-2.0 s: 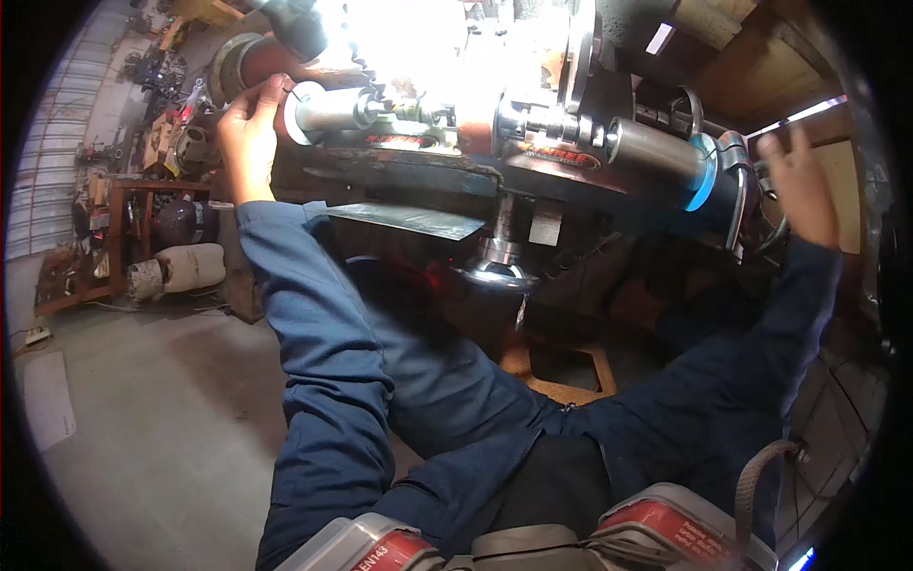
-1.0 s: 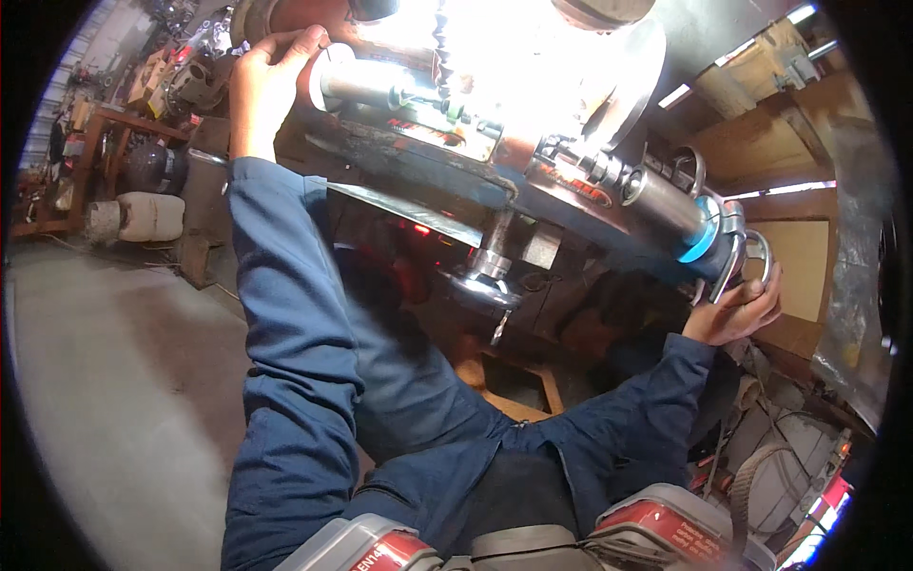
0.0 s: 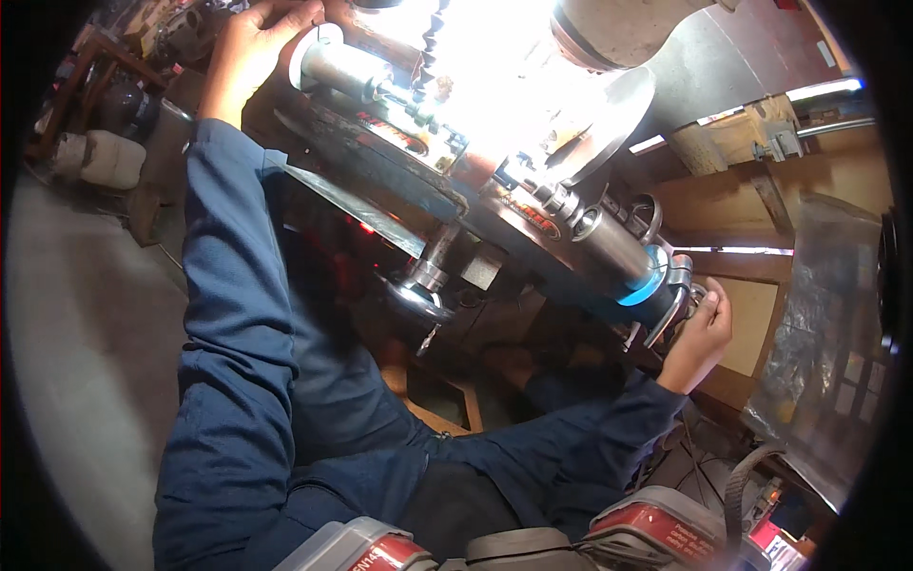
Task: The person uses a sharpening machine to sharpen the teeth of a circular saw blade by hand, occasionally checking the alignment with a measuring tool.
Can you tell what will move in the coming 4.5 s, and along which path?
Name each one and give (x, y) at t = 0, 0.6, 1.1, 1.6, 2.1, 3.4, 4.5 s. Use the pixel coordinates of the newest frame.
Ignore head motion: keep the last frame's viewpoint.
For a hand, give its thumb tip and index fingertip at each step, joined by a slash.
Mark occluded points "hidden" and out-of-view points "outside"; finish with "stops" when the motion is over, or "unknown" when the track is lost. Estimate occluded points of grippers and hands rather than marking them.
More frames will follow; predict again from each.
right hand: (714, 293)/(712, 282) (705, 337)/(711, 320) (719, 297)/(715, 286) (713, 287)/(710, 281) (705, 336)/(710, 318) (694, 344)/(713, 327) (654, 342)/(676, 345)

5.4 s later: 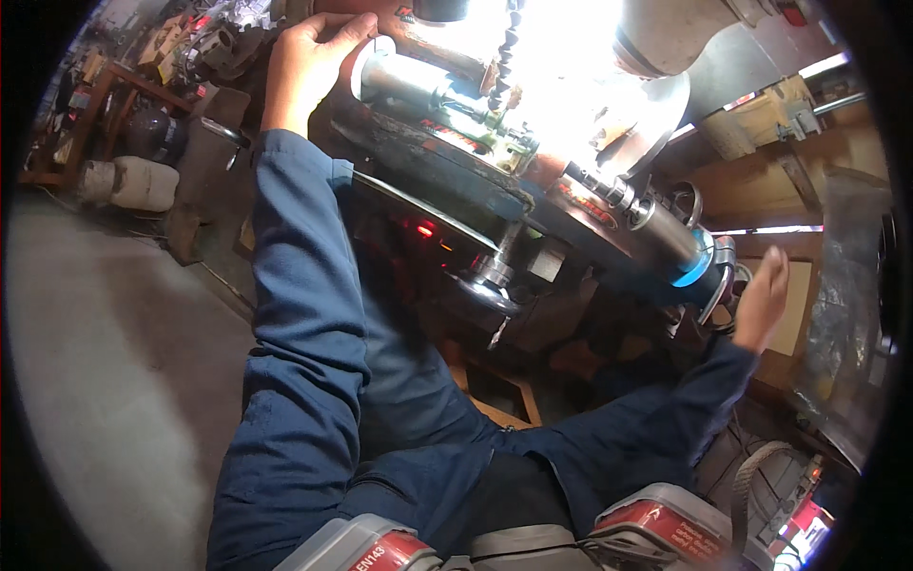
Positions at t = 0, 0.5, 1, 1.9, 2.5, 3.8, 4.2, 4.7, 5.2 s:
left hand: (368, 23)/(356, 24) (370, 21)/(362, 21) (354, 18)/(350, 20) (344, 20)/(340, 23) (341, 17)/(336, 24) (319, 31)/(320, 24) (329, 27)/(322, 27) (331, 28)/(321, 29) (338, 25)/(329, 29)
right hand: (768, 260)/(775, 258) (746, 312)/(765, 302) (751, 283)/(755, 264) (739, 263)/(734, 260) (748, 313)/(762, 294) (754, 301)/(755, 282) (752, 277)/(747, 268) stops

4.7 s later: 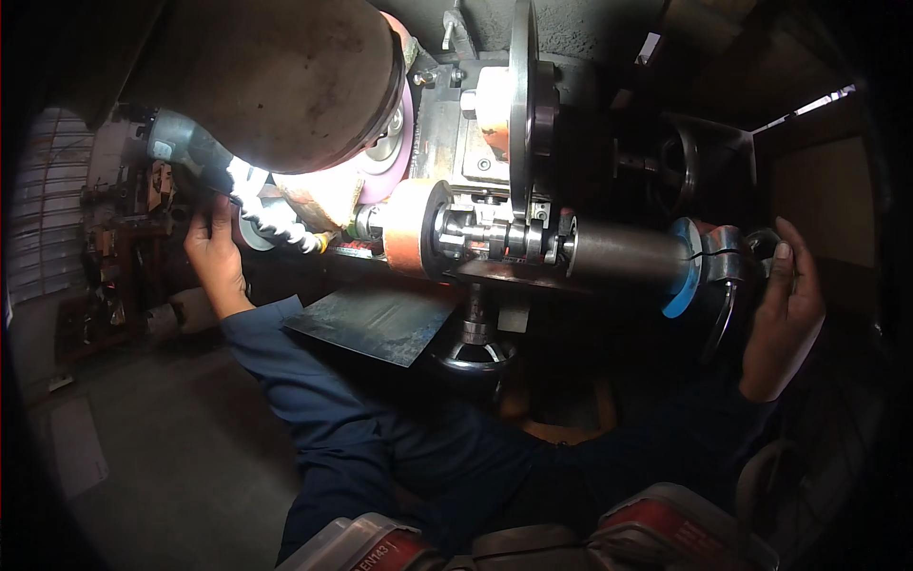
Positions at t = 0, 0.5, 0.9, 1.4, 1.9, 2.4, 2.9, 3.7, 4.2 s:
left hand: (223, 197)/(223, 193) (223, 195)/(226, 192) (224, 193)/(227, 192) (224, 191)/(228, 188) (221, 193)/(225, 188) (221, 196)/(221, 192) (218, 206)/(222, 202) (222, 199)/(225, 194) (234, 183)/(236, 180)
right hand: (786, 243)/(780, 223) (787, 241)/(783, 220) (783, 228)/(778, 215) (776, 213)/(773, 206) (794, 265)/(805, 240) (787, 247)/(788, 222) (781, 234)/(779, 219) (788, 295)/(798, 264) (791, 249)/(791, 221)

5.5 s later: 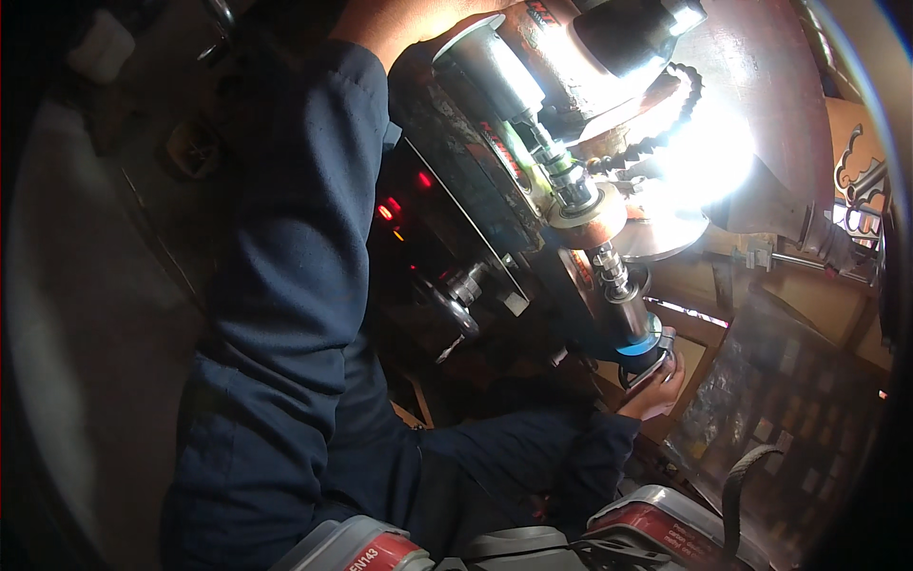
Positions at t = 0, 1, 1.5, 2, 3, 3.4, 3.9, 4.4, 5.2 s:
spoked metal handwheel with crank: (653, 367) (652, 376) (651, 386) stops
steel vernier caliper: hidden hidden hidden (567, 458) (698, 450) (676, 407) (677, 407) (629, 358) (542, 254)
left hand: outside outside outside outside outside (479, 3)/outside (481, 7)/outside (472, 3)/outside (459, 12)/outside
right hand: (673, 357)/(677, 351) (631, 368)/(650, 366) (593, 432)/(622, 429) (561, 474)/(564, 470) (672, 453)/(683, 443) (660, 389)/(653, 395) (658, 396)/(654, 399) (593, 401)/(605, 347) (511, 302)/(468, 267)

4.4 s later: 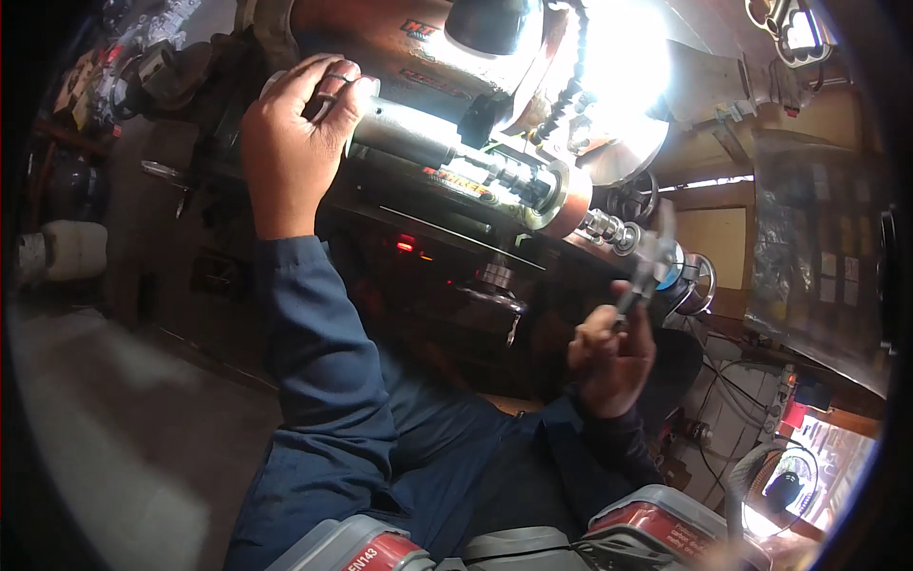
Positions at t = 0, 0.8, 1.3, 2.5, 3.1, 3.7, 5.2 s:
steel vernier caliper: (639, 283) (526, 236) (529, 233) (534, 237) (530, 236) (596, 273) hidden
left hand: (360, 81)/(343, 65) (355, 98)/(332, 74) (352, 101)/(334, 71) (354, 99)/(336, 69) (353, 102)/(334, 68) (317, 92)/(309, 70) (334, 51)/(332, 28)
right hand: (619, 333)/(619, 280) (518, 286)/(476, 274) (537, 274)/(489, 279) (533, 277)/(486, 289) (533, 277)/(483, 292) (607, 351)/(572, 341) (523, 319)/(513, 294)

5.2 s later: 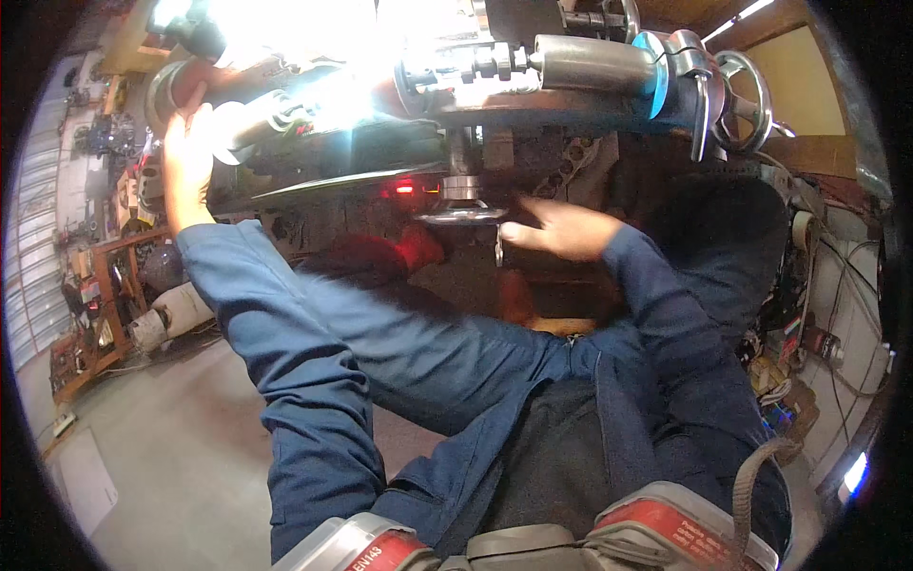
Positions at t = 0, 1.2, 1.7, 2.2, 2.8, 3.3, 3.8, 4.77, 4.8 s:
spoked metal handwheel with crank: (740, 103) (740, 103) (740, 103) (730, 84) (731, 87) (733, 95) (747, 88) (740, 85) (739, 85)
left hand: (208, 110)/(204, 93) (206, 108)/(203, 98) (212, 111)/(206, 106) (220, 90)/(217, 93) (223, 81)/(219, 86) (204, 104)/(201, 103) stops
right hand: (512, 230)/(523, 201) (450, 236)/(457, 196) (650, 190)/(635, 103) (741, 75)/(754, 44) (738, 53)/(733, 31) (722, 35)/(715, 34) (700, 31)/(700, 49) (749, 73)/(758, 58) (749, 77)/(760, 62)

